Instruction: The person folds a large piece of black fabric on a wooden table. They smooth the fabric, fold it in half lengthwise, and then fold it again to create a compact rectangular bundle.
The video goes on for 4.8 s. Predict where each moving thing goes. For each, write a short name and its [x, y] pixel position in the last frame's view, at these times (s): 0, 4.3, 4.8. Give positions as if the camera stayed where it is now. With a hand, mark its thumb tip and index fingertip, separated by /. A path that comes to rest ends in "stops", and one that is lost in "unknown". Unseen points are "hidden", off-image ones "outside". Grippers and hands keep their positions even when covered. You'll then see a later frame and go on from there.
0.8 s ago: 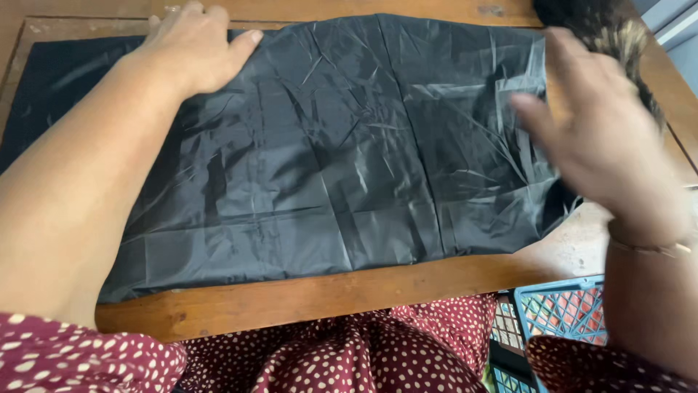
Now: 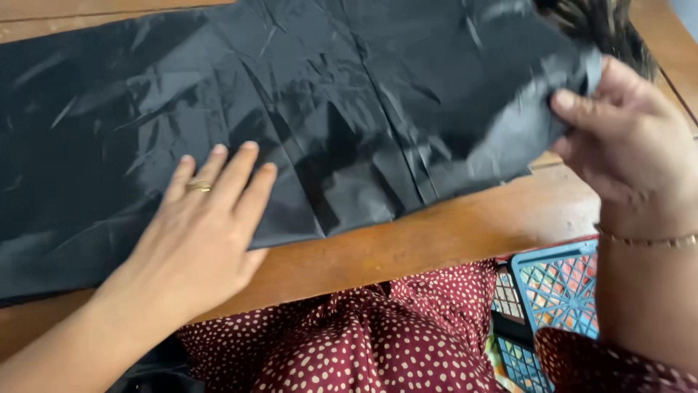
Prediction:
large black fabric: [273, 120] [198, 144] [195, 144]
left hand: [262, 254]/[272, 163] outside outside
right hand: [558, 102]/[560, 84] [418, 172]/[355, 125] [450, 121]/[401, 76]

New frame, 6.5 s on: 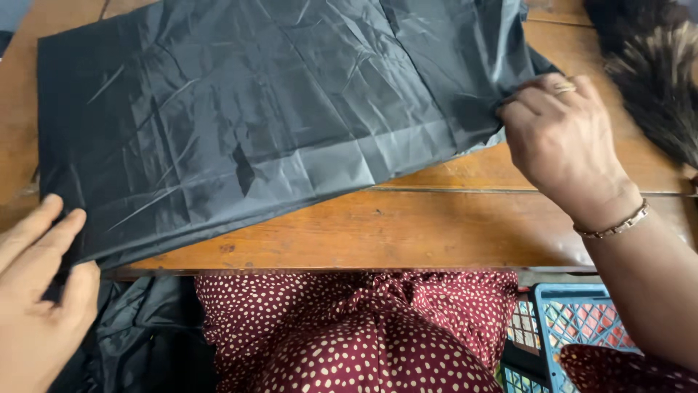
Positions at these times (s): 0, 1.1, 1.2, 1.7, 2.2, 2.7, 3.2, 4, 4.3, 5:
large black fabric: [278, 109] [269, 101] [272, 100] [327, 162] [339, 155] [340, 174] [331, 172] [329, 170] [330, 174] [333, 178]
left hand: [70, 254]/[73, 214] [126, 267]/[108, 236] [115, 267]/[112, 234] [107, 313]/[106, 238] [465, 7]/[419, 7] [445, 24]/[406, 32] outside [425, 42]/[384, 40] [397, 54]/[364, 63] [401, 45]/[373, 66]
right hand: [520, 107]/[514, 125] [471, 131]/[479, 127] [473, 125]/[480, 128] [518, 244]/[525, 252] [521, 249]/[527, 251] [551, 243]/[564, 177] [387, 24]/[404, 35] [446, 13]/[470, 50] [421, 41]/[442, 70] [431, 24]/[468, 71]

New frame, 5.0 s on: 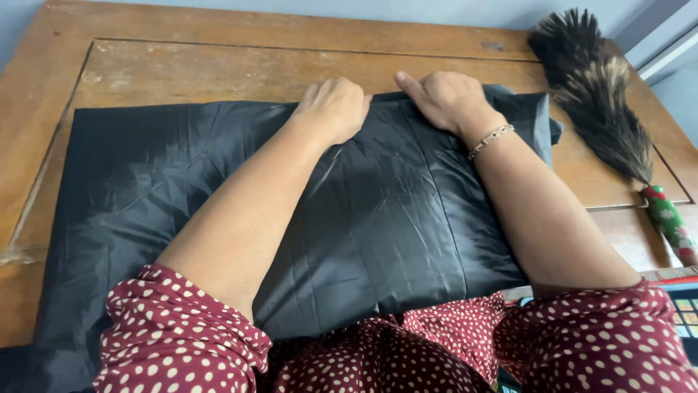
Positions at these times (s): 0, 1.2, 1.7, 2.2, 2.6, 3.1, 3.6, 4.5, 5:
large black fabric: [316, 218] [315, 212] [312, 209] [315, 207] [313, 205] [318, 205] [306, 160] [315, 197] [311, 201]
left hand: [371, 95]/[347, 113] [368, 92]/[344, 106] [270, 96]/[239, 120] [208, 93]/[187, 113] [207, 93]/[185, 107] [186, 87]/[161, 100] [507, 146]/[503, 121] [201, 114]/[185, 94] [205, 121]/[185, 99]
right hand: [397, 75]/[434, 112] [391, 135]/[399, 99] [385, 143]/[400, 100] [411, 126]/[422, 95] [445, 109]/[447, 88] [439, 114]/[452, 88] [459, 135]/[457, 99] [443, 109]/[458, 83] [429, 105]/[454, 83]

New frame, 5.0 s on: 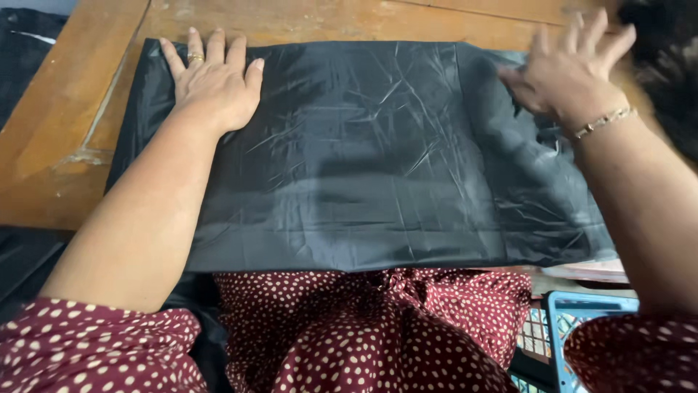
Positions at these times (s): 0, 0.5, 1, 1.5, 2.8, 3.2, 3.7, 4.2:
large black fabric: [349, 158] [366, 137] [363, 156] [360, 153] [371, 152] [364, 152] [312, 148] [359, 156]
right hand: [492, 66]/[523, 46] [206, 89]/[241, 34] [344, 69]/[374, 29] [464, 54]/[493, 28] [412, 195]/[439, 124] [583, 157]/[622, 136] [324, 165]/[347, 81] [463, 93]/[489, 53]

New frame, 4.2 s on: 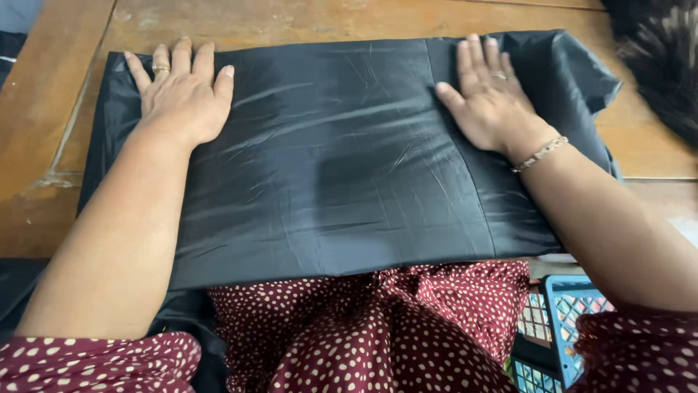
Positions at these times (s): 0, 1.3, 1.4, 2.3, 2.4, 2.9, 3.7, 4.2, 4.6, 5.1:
large black fabric: [338, 158] [330, 136] [326, 130] [309, 143] [307, 137] [329, 164] [326, 160] [325, 157] [329, 161] [323, 187]
left hand: [225, 65]/[207, 43] [419, 171]/[421, 126] [417, 173]/[420, 127] [408, 144]/[411, 117] [390, 129]/[387, 115] [310, 126]/[297, 120] [244, 91]/[207, 78] [231, 83]/[193, 71] [214, 98]/[194, 91] [196, 116]/[206, 137]
right hand: [437, 86]/[461, 43] [528, 74]/[575, 36] [520, 66]/[557, 14] [420, 71]/[416, 48] [425, 70]/[420, 49] [451, 74]/[433, 57] [450, 70]/[440, 48] [340, 187]/[334, 144] [371, 152]/[383, 129] [484, 103]/[502, 92]

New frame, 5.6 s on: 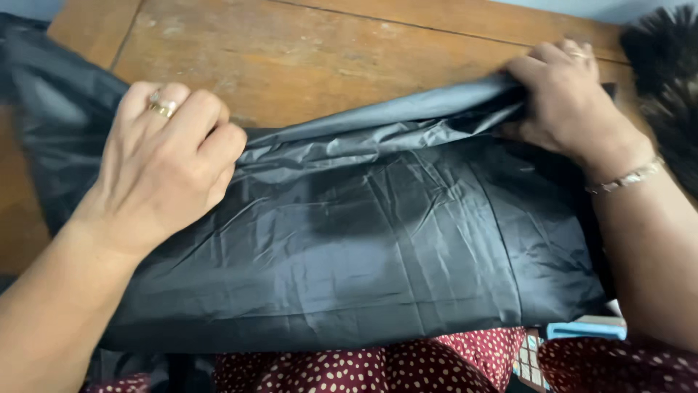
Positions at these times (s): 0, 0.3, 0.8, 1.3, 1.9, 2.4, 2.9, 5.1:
large black fabric: [333, 218] [328, 215] [370, 223] [403, 206] [391, 205] [394, 220] [399, 213] [412, 226]
left hand: [208, 125]/[214, 151] [176, 159]/[161, 80] [160, 146]/[69, 54] [196, 160]/[193, 122] [204, 121]/[191, 82] [173, 140]/[169, 135] [317, 120]/[232, 111] [331, 165]/[359, 166]
right hand: [504, 137]/[502, 72] [501, 124]/[543, 89] [632, 126]/[651, 102] [677, 126]/outside [661, 193]/[671, 182] [651, 206]/[658, 202] [627, 204]/[633, 195] [685, 183]/[656, 181]

